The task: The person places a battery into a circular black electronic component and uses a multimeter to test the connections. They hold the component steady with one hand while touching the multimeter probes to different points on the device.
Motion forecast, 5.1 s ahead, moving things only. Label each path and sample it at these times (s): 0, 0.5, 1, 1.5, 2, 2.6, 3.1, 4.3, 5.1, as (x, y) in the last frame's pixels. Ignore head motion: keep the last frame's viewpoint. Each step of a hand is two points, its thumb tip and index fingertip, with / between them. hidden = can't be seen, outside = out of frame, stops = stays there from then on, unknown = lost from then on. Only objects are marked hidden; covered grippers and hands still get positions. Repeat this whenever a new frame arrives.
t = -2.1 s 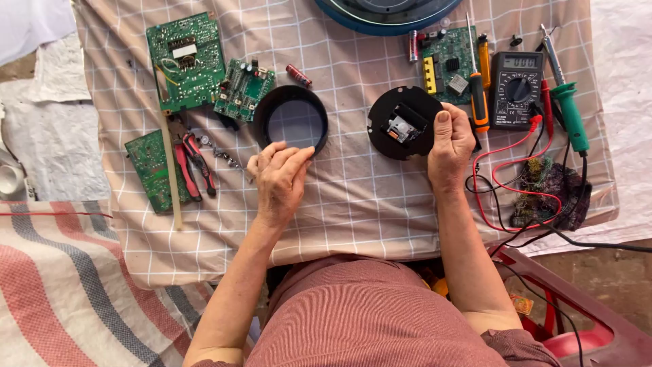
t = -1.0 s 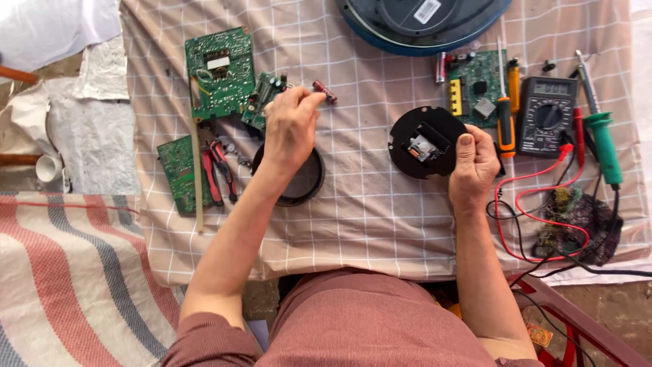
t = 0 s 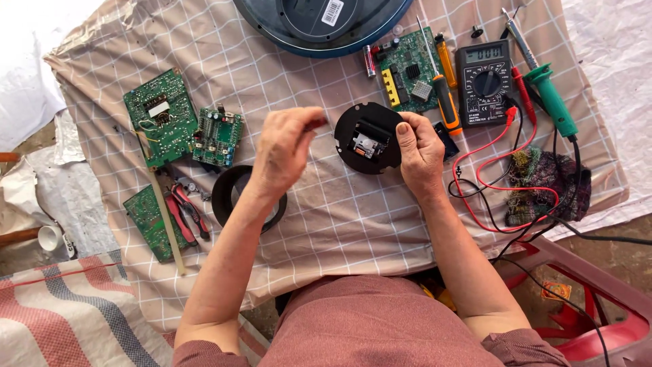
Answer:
round black clock mechanism plate: (370, 138) (375, 139) (374, 138) (369, 140) (359, 147) (323, 173) stops
red AA battery: (318, 123) (374, 122) (372, 137) (354, 151) (323, 204) (313, 211) (325, 202) (325, 159) (327, 160)
left hand: (314, 133)/(322, 111) (364, 139)/(378, 115) (368, 140)/(366, 121) (347, 159)/(340, 144) (315, 211)/(311, 198) (298, 218)/(302, 206) (318, 205)/(319, 190) (350, 206)/(300, 158) (353, 206)/(302, 159)
right hand: (404, 121)/(398, 114) (404, 123)/(400, 114) (405, 123)/(400, 115) (400, 124)/(396, 114) (392, 125)/(385, 120) (347, 154)/(348, 142) (329, 213)/(324, 200) (333, 164)/(337, 157) (335, 163)/(337, 158)

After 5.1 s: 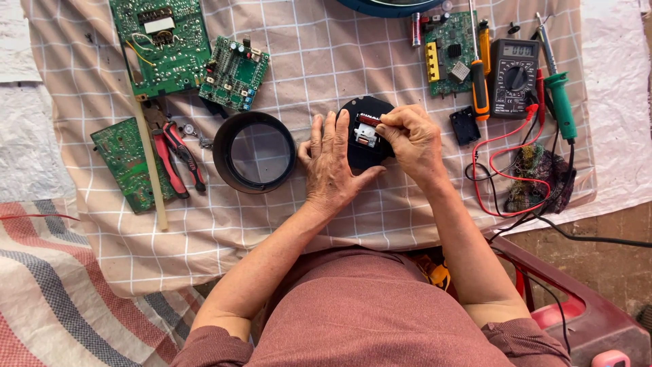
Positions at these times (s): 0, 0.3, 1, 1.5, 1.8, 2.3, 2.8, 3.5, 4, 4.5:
round black clock mechanism plate: (367, 133) (369, 133) (369, 134) (371, 134) (373, 130) (382, 130) stops
red AA battery: (370, 120) (371, 121) (370, 120) (373, 119) (373, 119) (384, 116) (385, 116) (386, 116) stops
left hand: (383, 173)/(345, 114) (384, 174)/(344, 114) (385, 175)/(347, 114) (389, 172)/(348, 116) (381, 158)/(366, 126) (384, 130)/(389, 110) (389, 117)/(389, 103) (387, 120)/(389, 107) (389, 120)/(392, 110) (382, 114)/(385, 108)
right hand: (377, 125)/(381, 119) (386, 127)/(383, 121) (386, 126)/(385, 121) (395, 86)/(390, 80) (387, 77)/(385, 73) stops

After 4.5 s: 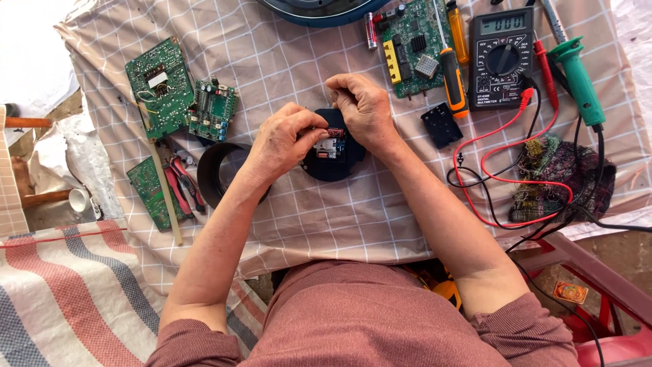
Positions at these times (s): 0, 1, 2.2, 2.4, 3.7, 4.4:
round black clock mechanism plate: (332, 145) (331, 146) (328, 148) (327, 148) (300, 133) (305, 128)
red AA battery: (334, 133) (334, 132) (334, 135) (324, 137) (297, 123) (303, 116)
left hand: (325, 132)/(327, 126) (326, 136)/(323, 130) (334, 129)/(327, 122) (311, 123)/(309, 116) (265, 119)/(277, 109) (269, 115)/(277, 97)
right hand: (334, 89)/(330, 84) (337, 92)/(328, 84) (331, 91)/(327, 89) (333, 91)/(330, 88) (318, 82)/(318, 82) (316, 71)/(318, 71)

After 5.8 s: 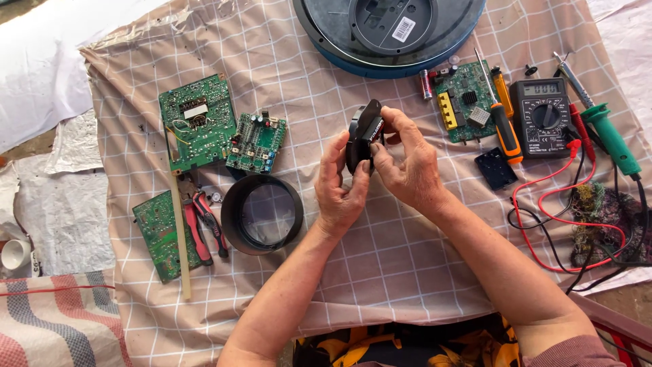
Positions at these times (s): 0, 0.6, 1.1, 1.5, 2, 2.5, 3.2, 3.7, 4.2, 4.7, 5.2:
round black clock mechanism plate: (364, 137) (368, 137) (367, 141) (359, 145) (366, 148) (375, 147) (373, 149) (362, 144) stops
red AA battery: (376, 127) (379, 129) (379, 133) (362, 132) (367, 135) (375, 137) (371, 140) (362, 134) stops
left hand: (367, 163)/(343, 133) (365, 164)/(348, 134) (371, 168)/(341, 135) (344, 147)/(319, 126) (341, 145)/(327, 124) (365, 155)/(342, 125) (365, 158)/(344, 130) (354, 153)/(331, 129) (357, 153)/(333, 130) (360, 153)/(338, 129) (355, 153)/(333, 132)
right hand: (372, 145)/(383, 110) (386, 151)/(386, 111) (374, 147)/(384, 112) (390, 127)/(395, 108) (389, 128)/(391, 114) (389, 129)/(390, 115) (386, 131)/(391, 115) (561, 68)/(565, 62) (500, 109)/(507, 100) (578, 97)/(579, 93) (485, 117)/(500, 103)

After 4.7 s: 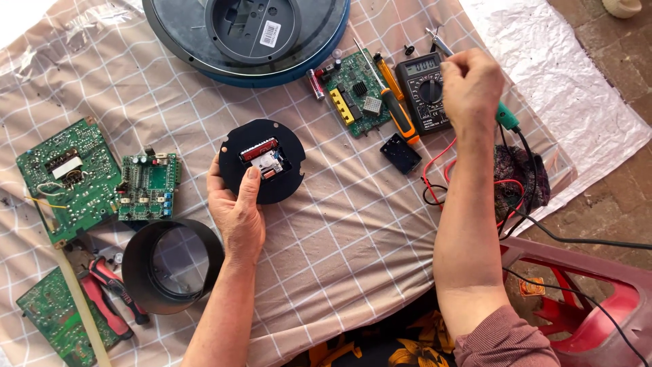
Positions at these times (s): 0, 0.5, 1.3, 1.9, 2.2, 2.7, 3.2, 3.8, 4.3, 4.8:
orange and black screwdriver: (393, 104) (383, 97) (383, 95) (339, 143) (323, 152) (321, 161) stops
red multimeter probe: (459, 97) (459, 97) (459, 97) (459, 97) (459, 97) (461, 94) (463, 92) (485, 93) (277, 179) (268, 130)
left hand: (253, 171)/(225, 150) (249, 172)/(222, 154) (248, 172)/(222, 153) (244, 170)/(218, 154) (236, 170)/(212, 155) (241, 173)/(217, 156) (246, 174)/(221, 156) stops
right hand: (446, 67)/(446, 64) (372, 104)/(381, 87) (389, 83)/(391, 48) (328, 136)/(318, 119) (317, 147)/(304, 136) (437, 49)/(431, 46) (474, 106)/(474, 96) (491, 117)/(492, 101) (325, 184)/(307, 185) (310, 160)/(284, 150)

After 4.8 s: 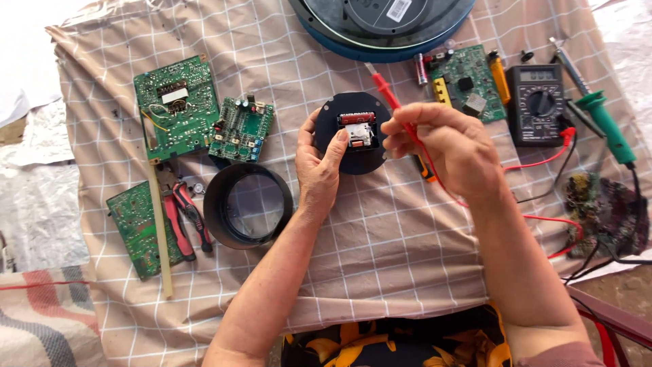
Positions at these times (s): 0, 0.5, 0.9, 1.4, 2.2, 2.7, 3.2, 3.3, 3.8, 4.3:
red multimeter probe: (388, 95) (431, 76) (460, 66) (443, 91) (409, 127) stops
right hand: (420, 134)/(397, 118) (414, 117)/(412, 102) (446, 101)/(439, 80) (438, 114)/(440, 92) (438, 106)/(415, 119) (435, 106)/(413, 119) (432, 106)/(413, 119) stops

